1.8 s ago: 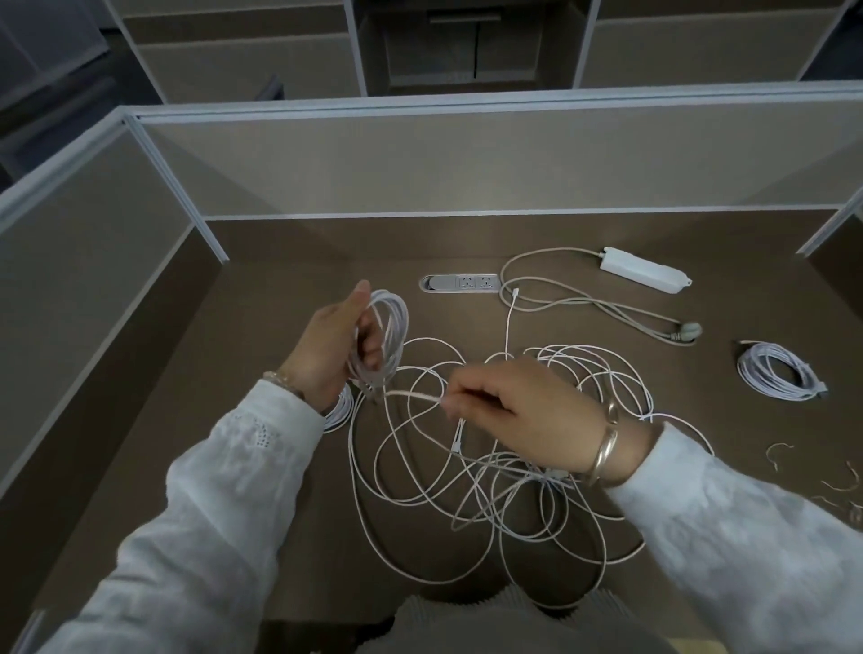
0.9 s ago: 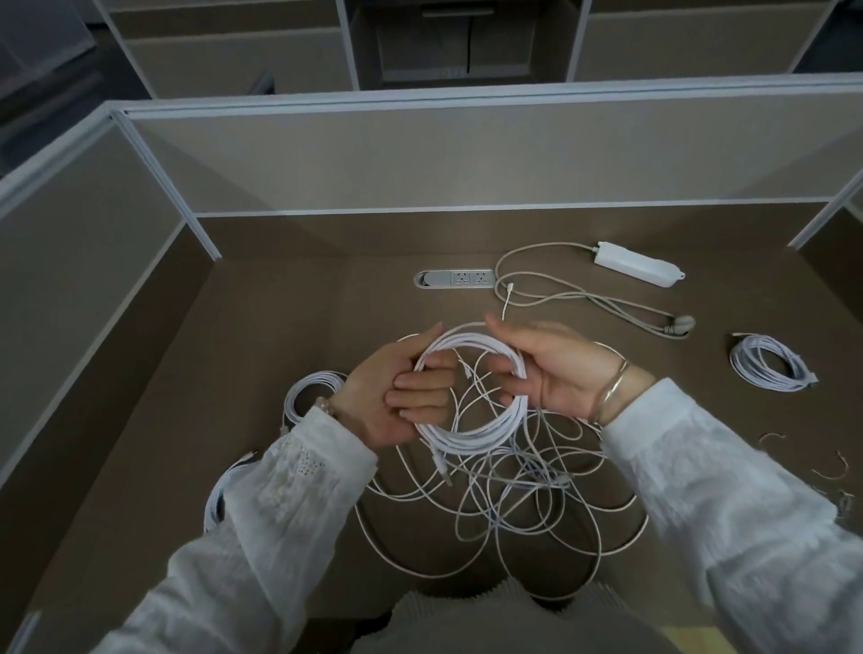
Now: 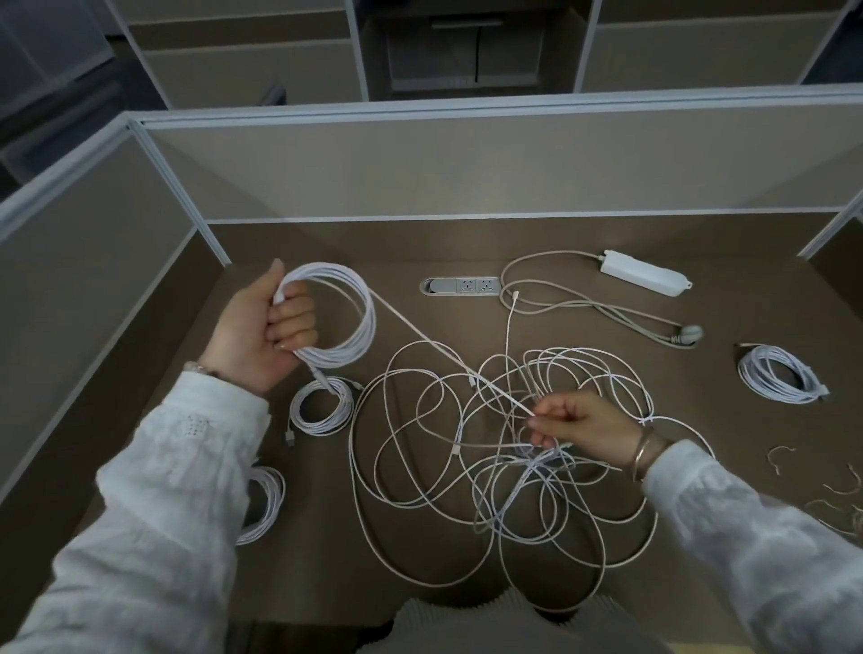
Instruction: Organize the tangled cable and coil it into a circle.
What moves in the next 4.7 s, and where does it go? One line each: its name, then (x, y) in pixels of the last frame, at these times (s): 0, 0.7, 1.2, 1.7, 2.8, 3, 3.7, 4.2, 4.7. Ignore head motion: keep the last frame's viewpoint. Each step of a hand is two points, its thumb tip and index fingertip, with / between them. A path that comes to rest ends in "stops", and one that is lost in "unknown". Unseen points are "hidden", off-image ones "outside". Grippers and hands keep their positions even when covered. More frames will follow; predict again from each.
long white USB cable: (328, 316) (425, 365) (463, 394) (465, 387) (355, 306) (387, 320) (428, 380) (350, 275) (397, 299)
left hand: (285, 260)/(285, 293) (416, 304)/(403, 346) (451, 331)/(437, 370) (450, 312)/(429, 355) (319, 258)/(328, 290) (371, 268)/(373, 307) (429, 311)/(397, 344) (319, 221)/(312, 254) (370, 241)/(374, 282)
right hand: (529, 426)/(532, 432) (467, 371)/(463, 381) (485, 355)/(484, 351) (481, 380)/(471, 358) (480, 387)/(472, 392) (435, 383)/(426, 387) (468, 360)/(488, 351) (516, 347)/(520, 354) (538, 241)/(538, 249)

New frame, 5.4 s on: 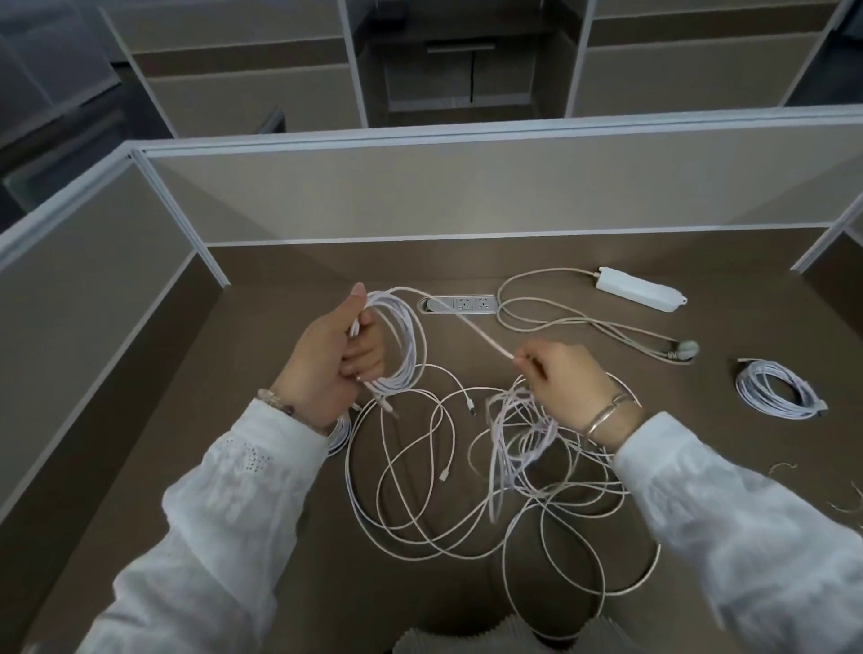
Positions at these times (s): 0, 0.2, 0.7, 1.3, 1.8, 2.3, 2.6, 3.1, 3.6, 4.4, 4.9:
long white USB cable: (390, 342) (389, 339) (443, 353) (432, 376) (382, 333) (352, 337) (368, 338) (359, 331) (372, 337) (414, 429) (434, 434)
left hand: (365, 285)/(366, 325) (348, 278)/(354, 315) (453, 338)/(454, 371) (444, 336)/(420, 364) (401, 312)/(380, 352) (359, 289)/(348, 324) (377, 292)/(363, 324) (356, 282)/(347, 314) (369, 282)/(359, 316) (414, 356)/(389, 398) (441, 358)/(409, 395)
right hand: (516, 357)/(515, 366) (487, 399)/(483, 406) (440, 423)/(463, 393) (471, 417)/(456, 379) (516, 365)/(516, 387) (552, 390)/(551, 415) (493, 378)/(493, 361) (467, 428)/(455, 406) (439, 425)/(436, 394) (513, 335)/(510, 354) (427, 400)/(445, 379)

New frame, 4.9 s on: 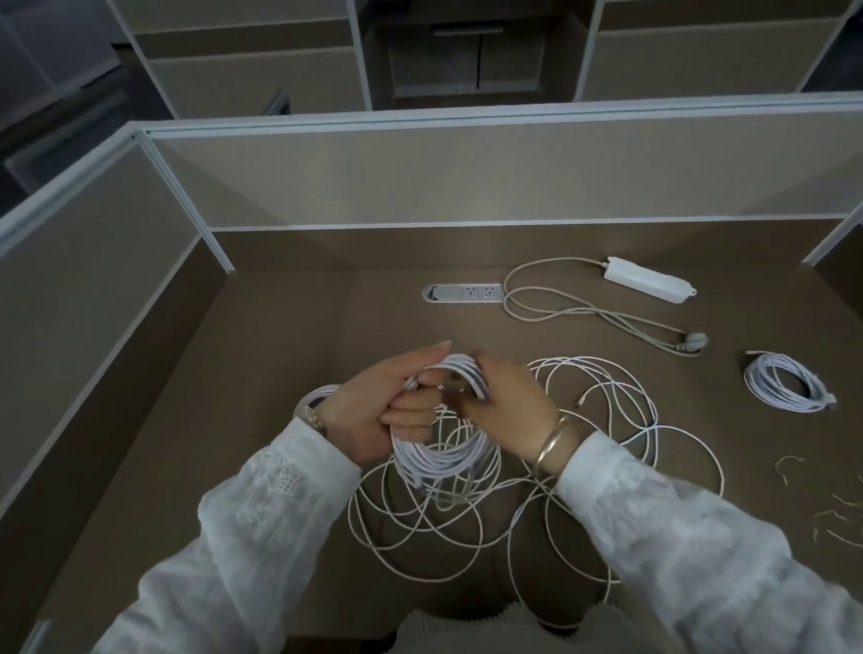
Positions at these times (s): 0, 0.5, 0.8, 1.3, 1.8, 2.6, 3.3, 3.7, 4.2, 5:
long white USB cable: (444, 421) (454, 428) (448, 417) (359, 342) (343, 321) (452, 404) (378, 316) (402, 328) (431, 360) (425, 355)
left hand: (452, 344)/(421, 381) (447, 351)/(428, 395) (451, 355)/(421, 398) (327, 278)/(321, 319) (314, 269)/(320, 303) (472, 359)/(449, 380) (356, 256)/(335, 286) (379, 267)/(384, 307) (433, 304)/(439, 362) (408, 278)/(394, 320)
right hand: (436, 386)/(454, 366) (449, 378)/(459, 408) (445, 381)/(458, 401) (450, 421)/(466, 439) (538, 365)/(541, 383) (459, 340)/(465, 352) (539, 377)/(555, 378) (476, 394)/(482, 409) (450, 373)/(448, 401) (498, 379)/(502, 381)

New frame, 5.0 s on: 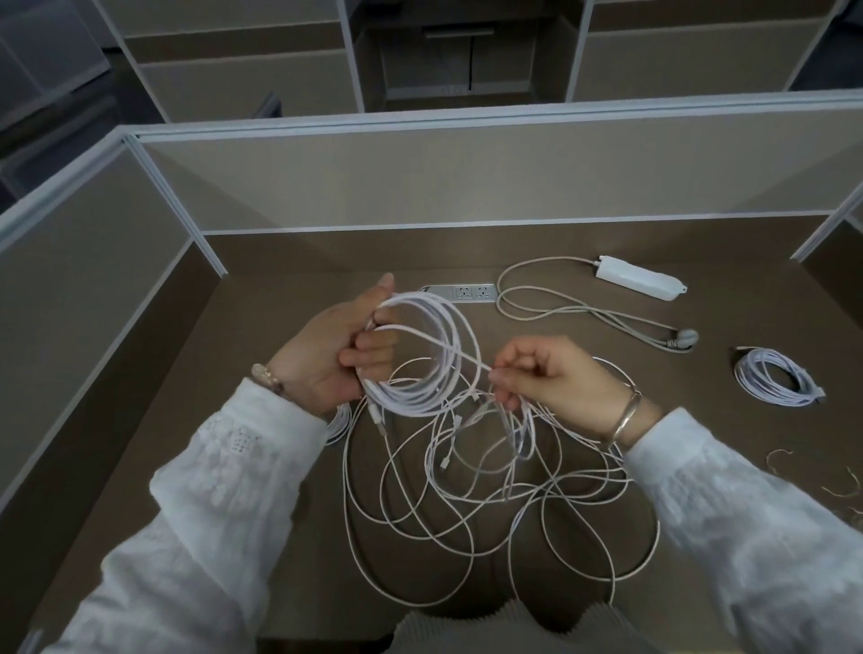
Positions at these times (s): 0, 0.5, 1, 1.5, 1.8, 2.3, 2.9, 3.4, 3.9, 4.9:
long white USB cable: (415, 355) (424, 385) (448, 408) (448, 403) (460, 394) (462, 414) (463, 436) (360, 339) (373, 349) (471, 405)
left hand: (397, 278)/(383, 319) (441, 315)/(449, 373) (456, 327)/(444, 373) (438, 318)/(418, 372) (428, 317)/(429, 365) (440, 349)/(417, 394) (450, 371)/(413, 425) (318, 275)/(289, 330) (341, 285)/(326, 336) (494, 422)/(480, 421)
right hand: (489, 377)/(492, 380) (480, 355)/(480, 358) (449, 405)/(464, 352) (467, 383)/(468, 371) (464, 344)/(456, 372) (474, 360)/(482, 387) (473, 353)/(481, 401) (483, 417)/(486, 421) (531, 338)/(561, 370) (543, 206)/(510, 233)

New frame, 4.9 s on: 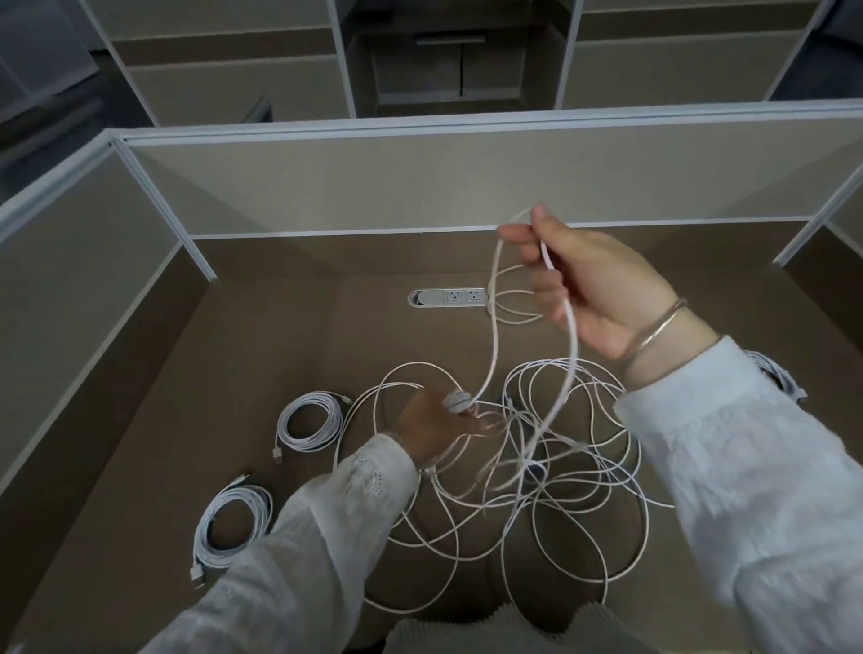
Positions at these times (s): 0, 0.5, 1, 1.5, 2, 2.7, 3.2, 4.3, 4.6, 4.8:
long white USB cable: (461, 409) (372, 398) (299, 334) (345, 349) (444, 405) (456, 418) (460, 414) (366, 352) (412, 413) (441, 462)
left hand: (484, 425)/(470, 424) (356, 354)/(343, 370) (261, 301)/(258, 317) (339, 306)/(340, 332) (424, 345)/(420, 371) (443, 354)/(443, 383) (430, 342)/(424, 384) (370, 317)/(369, 337) (447, 375)/(446, 403) (457, 410)/(443, 419)
right hand: (529, 212)/(498, 238) (580, 308)/(580, 306) (517, 428)/(505, 408) (454, 396)/(453, 399) (460, 348)/(459, 356) (477, 334)/(481, 340) (486, 353)/(455, 388) (430, 456)/(444, 473) (432, 394)/(434, 410) (476, 412)/(472, 411)

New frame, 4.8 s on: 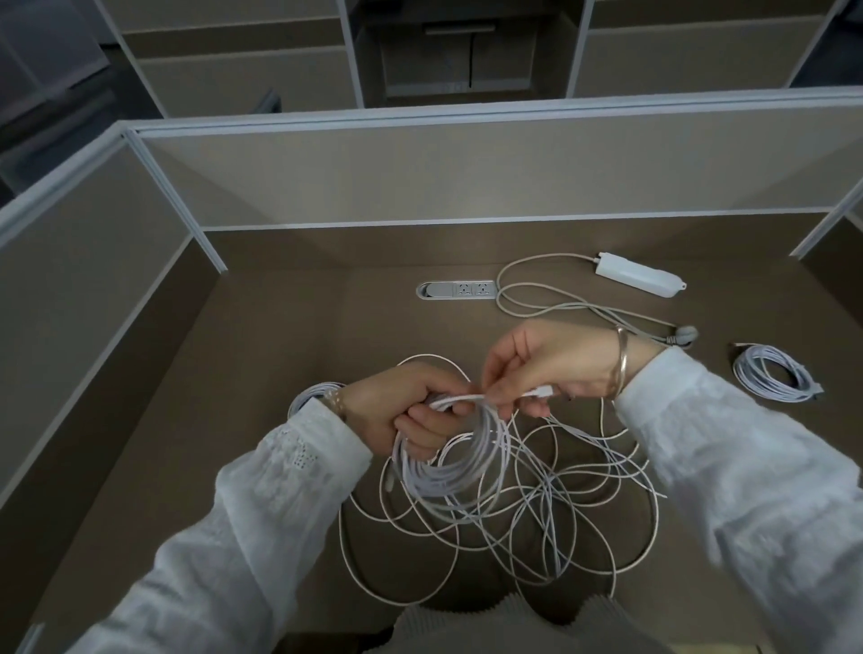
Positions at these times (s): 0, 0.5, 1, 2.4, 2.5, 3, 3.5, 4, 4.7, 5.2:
long white USB cable: (452, 452) (481, 446) (549, 438) (805, 480) (812, 475) (736, 476) (725, 456) (752, 444) (830, 419) outside
thin white twist tie: (771, 451) (771, 451) (771, 451) (771, 451) (771, 451) (771, 451) (754, 455) (775, 422) (861, 406) outside
left hand: (468, 400)/(454, 409) (498, 347)/(473, 394) (552, 400)/(538, 412) (832, 440)/(825, 459) (827, 438)/(809, 450) (742, 447)/(735, 457) (723, 433)/(723, 441) (734, 373)/(735, 415) (804, 373)/(795, 410) outside/(838, 416)
right hand: (487, 402)/(483, 401) (481, 424)/(474, 411) (549, 404)/(553, 408) (793, 441)/(788, 446) (799, 436)/(819, 440) (788, 454)/(767, 437) (772, 445)/(752, 429) (769, 432)/(773, 434) (838, 408)/(840, 401) outside

